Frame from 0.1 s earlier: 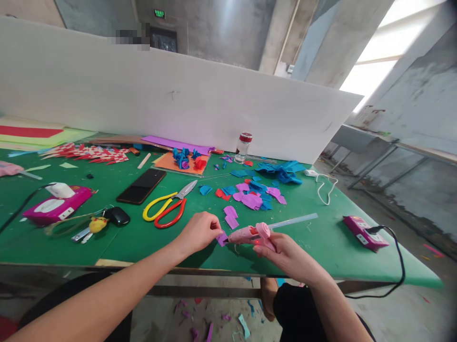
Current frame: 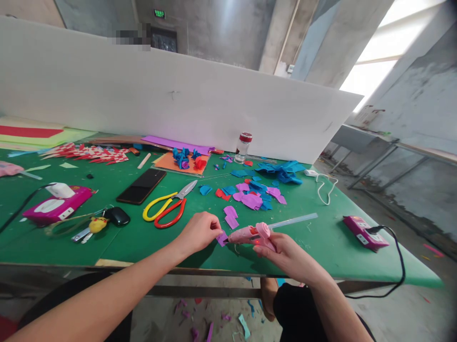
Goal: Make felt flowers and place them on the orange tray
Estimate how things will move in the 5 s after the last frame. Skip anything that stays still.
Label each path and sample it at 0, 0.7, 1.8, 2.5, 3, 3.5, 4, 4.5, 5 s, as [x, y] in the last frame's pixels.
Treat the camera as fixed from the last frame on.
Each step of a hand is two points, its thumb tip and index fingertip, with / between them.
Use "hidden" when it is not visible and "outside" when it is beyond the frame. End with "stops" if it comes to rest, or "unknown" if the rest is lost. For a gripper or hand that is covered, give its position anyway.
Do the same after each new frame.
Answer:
right hand: [254, 247]/[266, 258] [254, 247]/[267, 258] [255, 244]/[256, 252] [257, 242]/[260, 253] [256, 245]/[262, 254] [256, 244]/[253, 249] [261, 241]/[262, 250] [255, 246]/[268, 259] [259, 241]/[266, 251]

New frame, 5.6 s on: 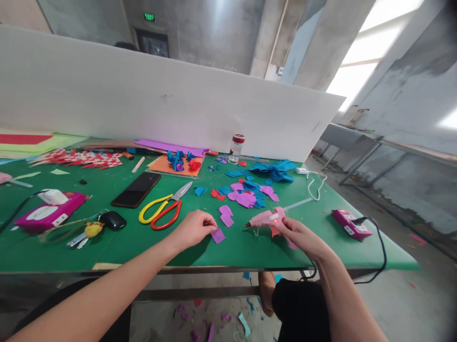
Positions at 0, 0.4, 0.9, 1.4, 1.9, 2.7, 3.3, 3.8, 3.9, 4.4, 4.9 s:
pink hot glue gun: [271, 219] [274, 222] [292, 216] stops
purple felt petal: [218, 235] [215, 223] [218, 225] [240, 194] [240, 194] [235, 200] stops
left hand: [218, 228]/[216, 234] [217, 214]/[214, 221] [218, 219]/[222, 226] [219, 204]/[222, 207] [230, 207]/[227, 213] [233, 211]/[228, 214] [232, 212]/[228, 214] [232, 212]/[228, 216] [232, 212]/[228, 216] [231, 211]/[224, 214] [230, 210]/[224, 214]
right hand: [272, 222]/[275, 231] [272, 210]/[280, 215] [223, 226]/[217, 233] [245, 196]/[243, 208] [245, 194]/[242, 203] [239, 198]/[237, 210] [239, 200]/[237, 210] [238, 199]/[234, 209] [237, 201]/[233, 208] [233, 212]/[231, 196] [225, 209]/[227, 198]

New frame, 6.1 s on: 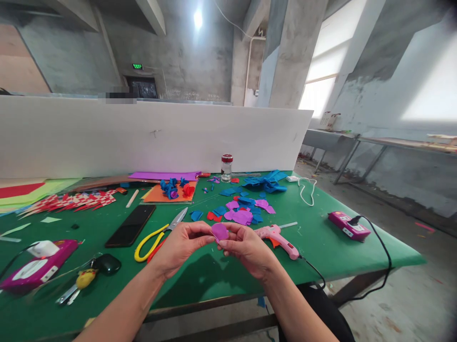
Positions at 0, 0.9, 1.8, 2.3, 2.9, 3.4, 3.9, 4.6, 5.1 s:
left hand: [217, 239]/[221, 234] [215, 228]/[215, 228] [209, 228]/[206, 234] [208, 225]/[207, 232] [211, 229]/[214, 227] [206, 223]/[205, 231] [207, 221]/[205, 230] [204, 221]/[206, 228] [216, 235]/[219, 236]
right hand: [218, 245]/[215, 227] [218, 238]/[217, 233] [217, 243]/[218, 242] [219, 241]/[220, 240] [222, 240]/[221, 241] [220, 241]/[220, 240] [220, 242]/[219, 242] stops

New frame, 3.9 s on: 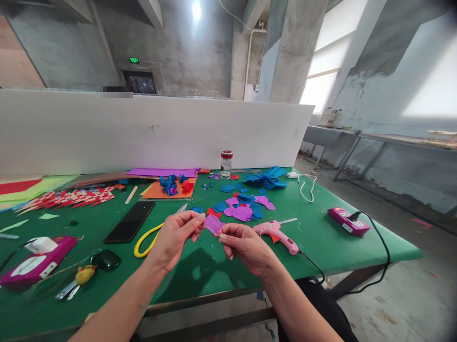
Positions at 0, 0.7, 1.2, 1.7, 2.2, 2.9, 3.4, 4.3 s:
left hand: [206, 218]/[205, 226] [203, 217]/[205, 224] [216, 231]/[218, 232] [218, 228]/[217, 229] stops

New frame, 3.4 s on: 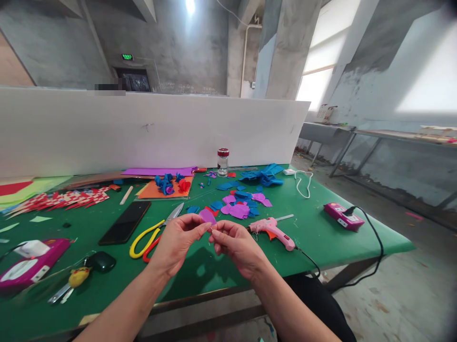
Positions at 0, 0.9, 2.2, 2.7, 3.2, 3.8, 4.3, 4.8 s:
left hand: [213, 225]/[208, 227] [214, 226]/[211, 226] [214, 224]/[212, 226] [214, 222]/[211, 227] [212, 221]/[209, 222] [212, 221]/[214, 217] [207, 217]/[211, 216] [211, 222]/[211, 227]
right hand: [212, 231]/[213, 232] [213, 232]/[215, 234] [216, 232]/[217, 233] [215, 234]/[215, 234] [213, 234]/[211, 234] [216, 230]/[218, 234] [220, 226]/[217, 231] [215, 236]/[213, 239]

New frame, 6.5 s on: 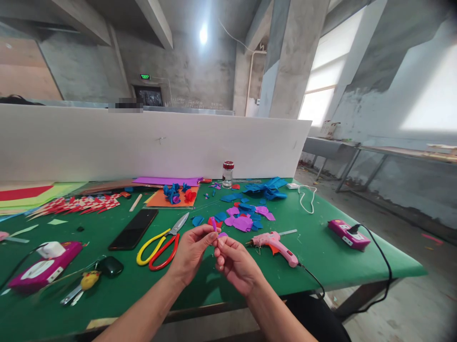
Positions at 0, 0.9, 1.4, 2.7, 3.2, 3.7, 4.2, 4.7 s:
purple felt petal: [214, 224] [212, 225] [213, 229] [219, 234] [229, 230] [232, 231] [225, 257] [234, 230]
left hand: [218, 233]/[218, 234] [218, 235]/[216, 236] [216, 235]/[216, 241] [218, 229]/[224, 232] [232, 246]/[232, 251] [235, 251]/[234, 257] [230, 250]/[232, 251] [232, 247]/[233, 254]
right hand: [218, 240]/[216, 246] [217, 243]/[215, 248] [217, 250]/[216, 251] [225, 238]/[227, 240] [230, 235]/[228, 230] [228, 238]/[232, 243] [224, 253]/[218, 253] [229, 237]/[232, 239]

